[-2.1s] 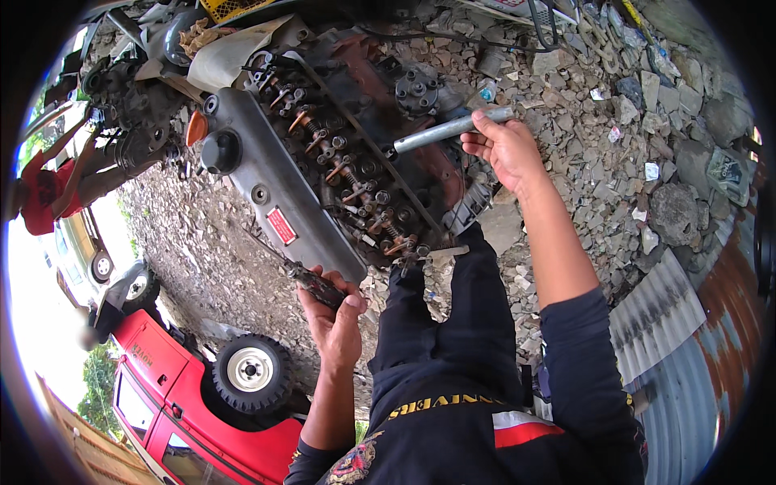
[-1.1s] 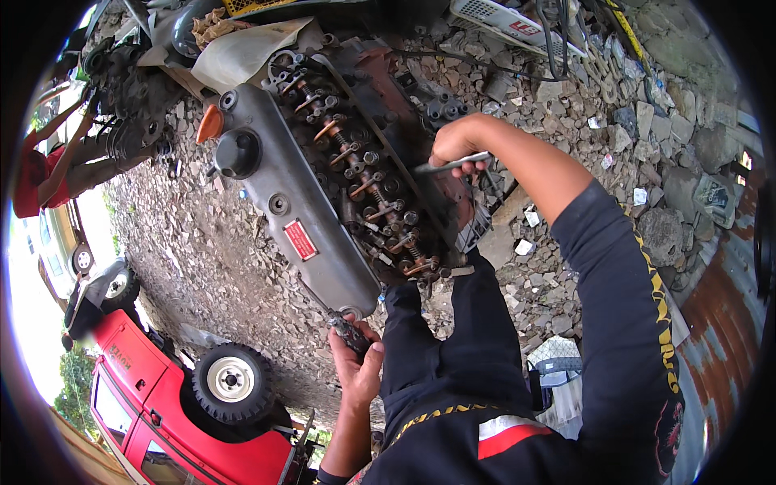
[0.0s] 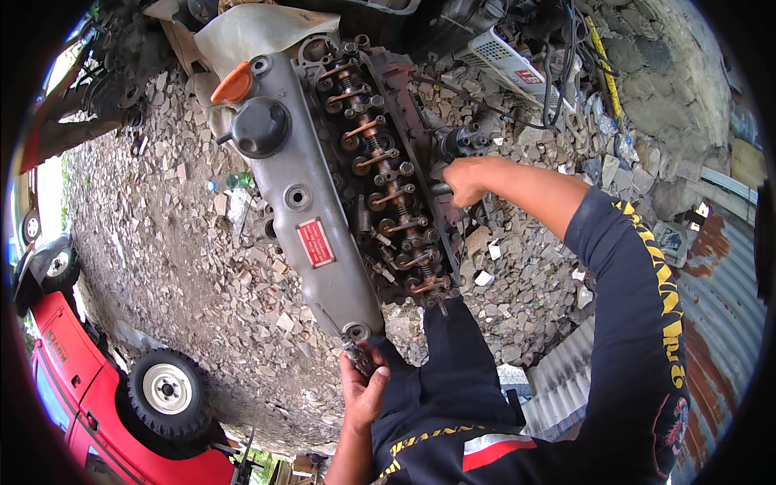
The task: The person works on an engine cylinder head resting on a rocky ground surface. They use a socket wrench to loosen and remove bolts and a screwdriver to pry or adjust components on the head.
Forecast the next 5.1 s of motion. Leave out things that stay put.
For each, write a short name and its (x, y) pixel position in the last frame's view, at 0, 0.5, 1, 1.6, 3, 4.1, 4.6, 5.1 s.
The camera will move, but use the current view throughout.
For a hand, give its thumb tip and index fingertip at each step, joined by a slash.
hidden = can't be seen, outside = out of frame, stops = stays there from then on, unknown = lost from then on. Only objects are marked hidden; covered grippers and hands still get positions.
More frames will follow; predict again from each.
long silver tubular socket wrench: (446, 188) (444, 189) (444, 187) (480, 189) (473, 165) (477, 173) (482, 178) (481, 178)
screwdriver with worn dark handle: (352, 349) (373, 351) (404, 345) (516, 255) (485, 222) (525, 222) (497, 234) (489, 235)
left hand: (387, 370)/(364, 341) (403, 378)/(387, 349) (429, 374)/(415, 346) (489, 284)/(487, 263) (468, 176)/(469, 159) (474, 183)/(474, 167) stops
right hand: (451, 203)/(457, 194) (464, 188)/(461, 187) (461, 183)/(457, 177) (503, 251)/(494, 242) (485, 202)/(470, 203) (516, 229)/(531, 232) (493, 280)/(500, 215) (496, 199)/(487, 200)

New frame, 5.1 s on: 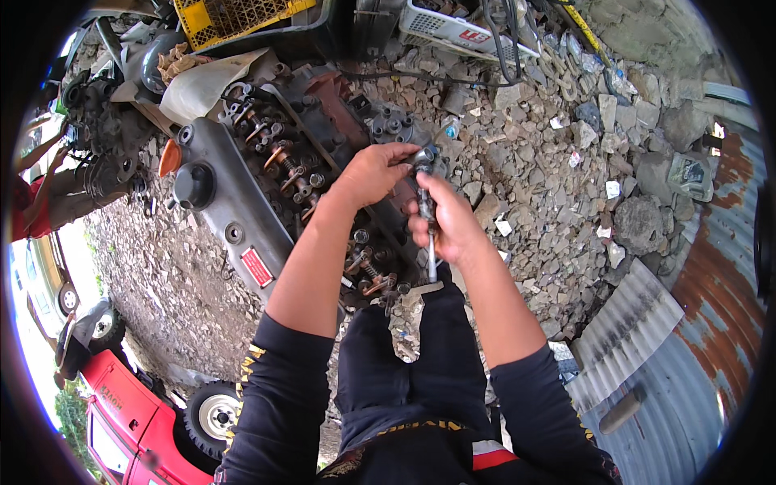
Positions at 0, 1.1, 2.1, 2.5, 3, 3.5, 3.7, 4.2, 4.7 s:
long silver tubular socket wrench: (420, 158) (391, 168) hidden hidden hidden hidden hidden (390, 167) (380, 181)
screwdriver with worn dark handle: (428, 218) hidden hidden hidden hidden hidden hidden (449, 220) hidden
left hand: (405, 168)/(414, 148) (383, 185)/(382, 175) (428, 133)/(408, 159) (419, 128)/(406, 154) (420, 136)/(401, 156) (420, 130)/(408, 158) (420, 130)/(406, 158) (376, 130)/(384, 148) (270, 322)/(303, 308)
right hand: (423, 178)/(418, 180) (410, 141)/(411, 151) (408, 156)/(407, 156) (408, 147)/(407, 150) (406, 144)/(405, 146) (411, 143)/(412, 146) (409, 142)/(411, 146) (401, 142)/(408, 160) (400, 147)/(405, 162)

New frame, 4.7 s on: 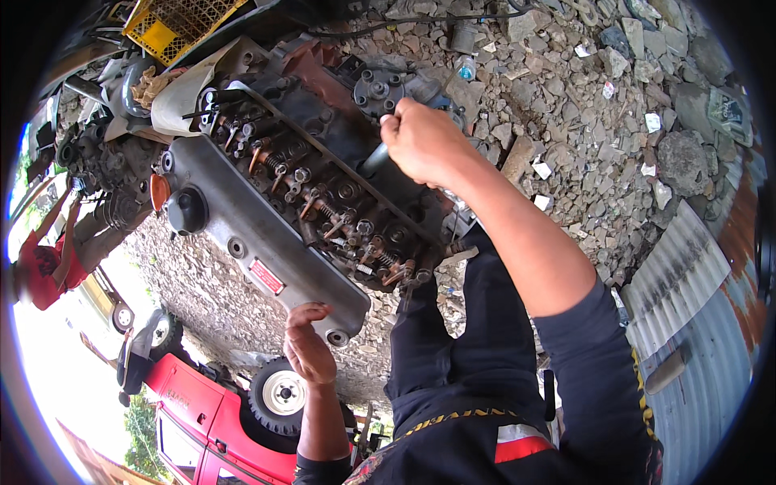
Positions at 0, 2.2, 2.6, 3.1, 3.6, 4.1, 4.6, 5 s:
long silver tubular socket wrench: (380, 156) (392, 148) (387, 142) (395, 137) (409, 126) (409, 122) (403, 128) (409, 125)
screwdriver with worn dark handle: hidden (418, 159) (411, 156) (414, 153) (431, 130) (435, 130) (442, 134) (446, 134)
left hand: (284, 335)/(317, 313) (378, 325)/(396, 314) (381, 296)/(363, 255) (399, 176)/(410, 209) (412, 150)/(438, 174) (405, 139)/(451, 164) (426, 143)/(464, 153) (422, 147)/(463, 157)
right hand: (393, 114)/(406, 128) (418, 115)/(403, 128) (405, 103)/(399, 111) (409, 105)/(407, 111) (412, 92)/(418, 96) (421, 93)/(421, 101) (420, 99)/(422, 111) (416, 88)/(425, 103)

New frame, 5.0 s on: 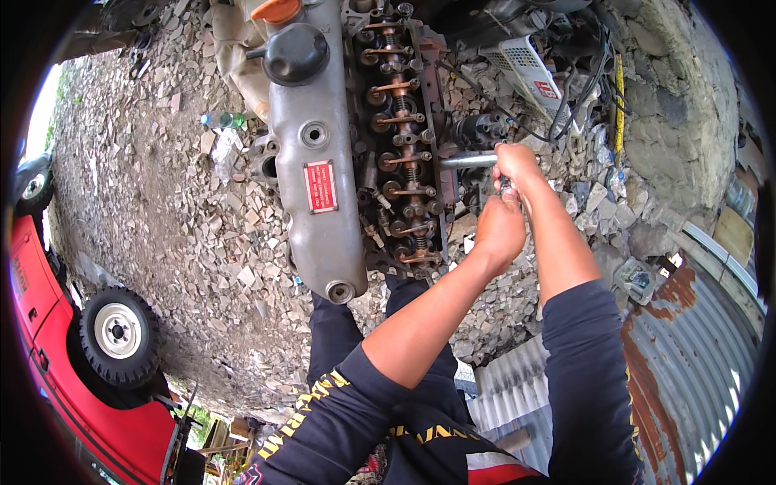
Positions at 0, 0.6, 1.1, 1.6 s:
screwdriver with worn dark handle: (506, 188) (506, 190) (511, 180) (525, 195)
left hand: (508, 188)/(511, 208) (512, 190)/(508, 210) (485, 183)/(496, 210) (384, 325)/(408, 323)

